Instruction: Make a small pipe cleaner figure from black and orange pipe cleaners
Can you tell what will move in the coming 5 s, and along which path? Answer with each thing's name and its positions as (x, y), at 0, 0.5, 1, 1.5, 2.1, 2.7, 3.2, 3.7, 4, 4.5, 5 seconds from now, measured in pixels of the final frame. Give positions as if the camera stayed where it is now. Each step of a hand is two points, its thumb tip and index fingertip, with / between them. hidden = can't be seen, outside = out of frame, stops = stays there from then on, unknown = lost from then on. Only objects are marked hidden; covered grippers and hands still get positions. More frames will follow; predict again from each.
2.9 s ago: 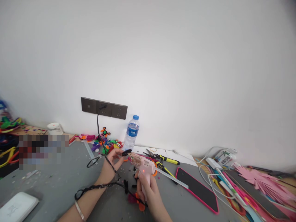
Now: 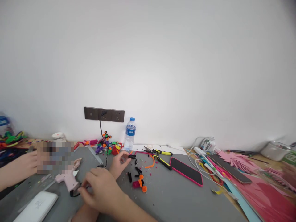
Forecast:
short black pipe cleaner piece: (130, 177) (137, 165) (144, 154) (148, 150) (142, 150) (138, 151) (142, 149) (143, 149) (145, 151) (152, 151) (150, 150)
right hand: (79, 192)/(83, 186) (128, 176)/(129, 173) (144, 157)/(144, 154) (148, 148)/(148, 147) (144, 150)/(145, 152) (141, 152)/(141, 155) (144, 150)/(145, 153) (145, 150)/(144, 150) (148, 148)/(146, 149) (153, 146)/(155, 147) (150, 151)/(153, 151)

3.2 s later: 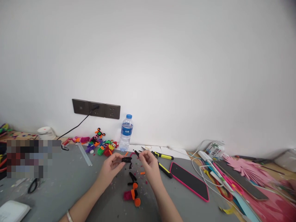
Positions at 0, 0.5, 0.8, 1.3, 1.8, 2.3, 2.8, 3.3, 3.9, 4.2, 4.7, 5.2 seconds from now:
short black pipe cleaner piece: (137, 153) (138, 153) (141, 155) (150, 155) (147, 154) (143, 156) (141, 156) (134, 158) (129, 162) stops
right hand: (140, 154)/(140, 157) (141, 154)/(140, 152) (144, 152)/(142, 152) (151, 150)/(153, 151) (147, 155)/(150, 155) (143, 155)/(144, 152) (140, 156)/(139, 153) (136, 157)/(136, 156) (133, 162)/(130, 160) (132, 161)/(129, 161) (134, 161)/(131, 160) (132, 163)/(129, 162)

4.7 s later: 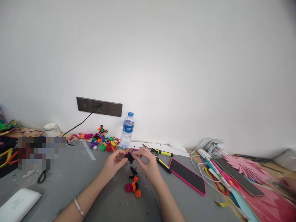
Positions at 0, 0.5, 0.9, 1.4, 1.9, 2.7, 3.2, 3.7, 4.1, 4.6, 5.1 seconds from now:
left hand: (128, 158)/(127, 156) (128, 158)/(127, 155) (128, 157)/(127, 156) (127, 155)/(127, 155) (126, 155)/(127, 155) (127, 157)/(127, 155) (126, 157)/(129, 156) (127, 157)/(129, 156) (128, 159)/(129, 154) (128, 159)/(129, 151) (127, 157)/(125, 146)
right hand: (135, 156)/(132, 156) (134, 158)/(131, 157) (132, 159)/(130, 156) (132, 160)/(129, 152) (131, 161)/(129, 154) (129, 163)/(129, 156) (129, 162)/(129, 155) (130, 161)/(128, 155) (131, 161)/(127, 155) stops

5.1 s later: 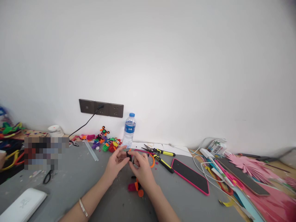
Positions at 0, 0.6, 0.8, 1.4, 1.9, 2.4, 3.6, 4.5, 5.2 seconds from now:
left hand: (129, 158)/(127, 147) (128, 157)/(126, 148) (129, 158)/(126, 148) (127, 156)/(124, 146) (128, 158)/(124, 146) (129, 157)/(126, 148) (127, 156)/(128, 152) (127, 158)/(128, 157) (128, 158)/(127, 158)
right hand: (132, 161)/(127, 155) (132, 162)/(127, 156) (132, 162)/(127, 156) (134, 159)/(130, 150) (136, 156)/(132, 153) (135, 158)/(133, 158) (136, 159)/(133, 156) (136, 159)/(132, 157) (135, 157)/(133, 154)

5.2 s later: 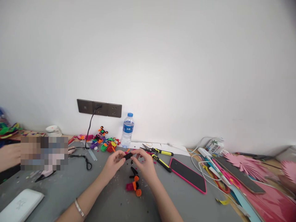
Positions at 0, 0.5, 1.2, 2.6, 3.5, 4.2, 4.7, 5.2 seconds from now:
folded black pipe cleaner piece: (128, 156) (128, 156) (128, 156) (127, 158) (132, 152) (134, 150) (130, 153) (134, 150)
left hand: (126, 158)/(125, 157) (126, 158)/(125, 157) (126, 158)/(125, 157) (123, 154)/(125, 157) (119, 149)/(119, 156) (122, 151)/(121, 152) (127, 157)/(128, 153) (123, 151)/(123, 155)
right hand: (133, 157)/(131, 154) (133, 157)/(131, 154) (133, 157)/(131, 155) (133, 160)/(129, 157) (138, 153)/(136, 151) (138, 151)/(138, 149) (135, 154)/(134, 152) (139, 151)/(139, 149)

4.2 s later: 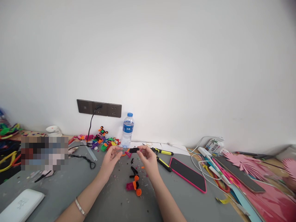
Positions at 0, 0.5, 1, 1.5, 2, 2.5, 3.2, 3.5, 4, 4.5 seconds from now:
folded black pipe cleaner piece: (134, 150) (130, 153) (134, 150) (132, 151) (129, 154) stops
left hand: (122, 150)/(121, 152) (128, 156)/(129, 152) (123, 151)/(123, 154) (123, 150)/(123, 155) (126, 156)/(127, 153) (125, 156)/(125, 152) (124, 156)/(125, 155) (124, 156)/(125, 156) (125, 157)/(125, 156) (125, 154)/(124, 155)
right hand: (138, 151)/(138, 149) (135, 153)/(135, 151) (139, 151)/(139, 149) (137, 152)/(136, 150) (134, 155)/(133, 153) (135, 156)/(132, 153) (134, 158)/(132, 155) (134, 158)/(132, 156) (134, 157)/(131, 155) (133, 156)/(131, 149)

